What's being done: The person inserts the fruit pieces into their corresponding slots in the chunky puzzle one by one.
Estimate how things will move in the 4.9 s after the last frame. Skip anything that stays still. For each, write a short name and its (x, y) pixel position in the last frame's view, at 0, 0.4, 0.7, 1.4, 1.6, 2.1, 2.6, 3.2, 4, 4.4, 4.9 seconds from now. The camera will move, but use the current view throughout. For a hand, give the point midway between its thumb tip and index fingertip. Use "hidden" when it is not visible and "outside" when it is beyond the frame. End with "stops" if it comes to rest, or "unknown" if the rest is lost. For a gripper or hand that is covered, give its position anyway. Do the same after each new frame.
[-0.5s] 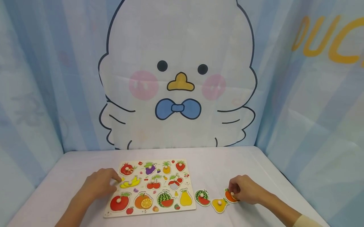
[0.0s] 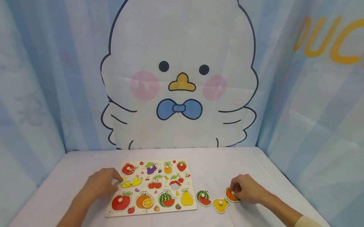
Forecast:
orange fruit puzzle piece: (233, 195) (226, 188) (217, 187) (200, 189) (192, 191) (175, 197) (158, 200) (144, 202) stops
right hand: (233, 192) (225, 187) (216, 185) (198, 186) (192, 188) (176, 194) (159, 197) (146, 199) (145, 198) (151, 194) (175, 191)

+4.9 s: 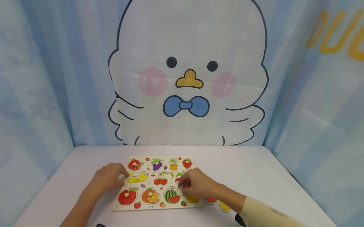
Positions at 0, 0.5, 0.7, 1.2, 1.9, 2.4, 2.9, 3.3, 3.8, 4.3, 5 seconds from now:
watermelon puzzle piece: (210, 199) (210, 199) (211, 198) (210, 197) (201, 191) (182, 195) (171, 196) stops
right hand: (181, 188) (201, 190) (205, 192) (207, 193) (199, 188) (182, 191) (171, 193) (170, 193) (171, 193) (180, 189) (208, 193)

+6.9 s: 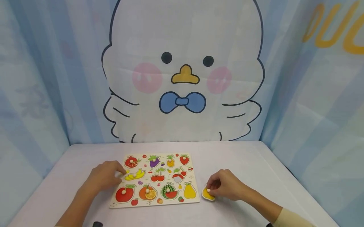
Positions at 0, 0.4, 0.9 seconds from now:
yellow pear puzzle piece: (209, 194) (194, 192) hidden
right hand: (208, 190) (194, 189) unknown

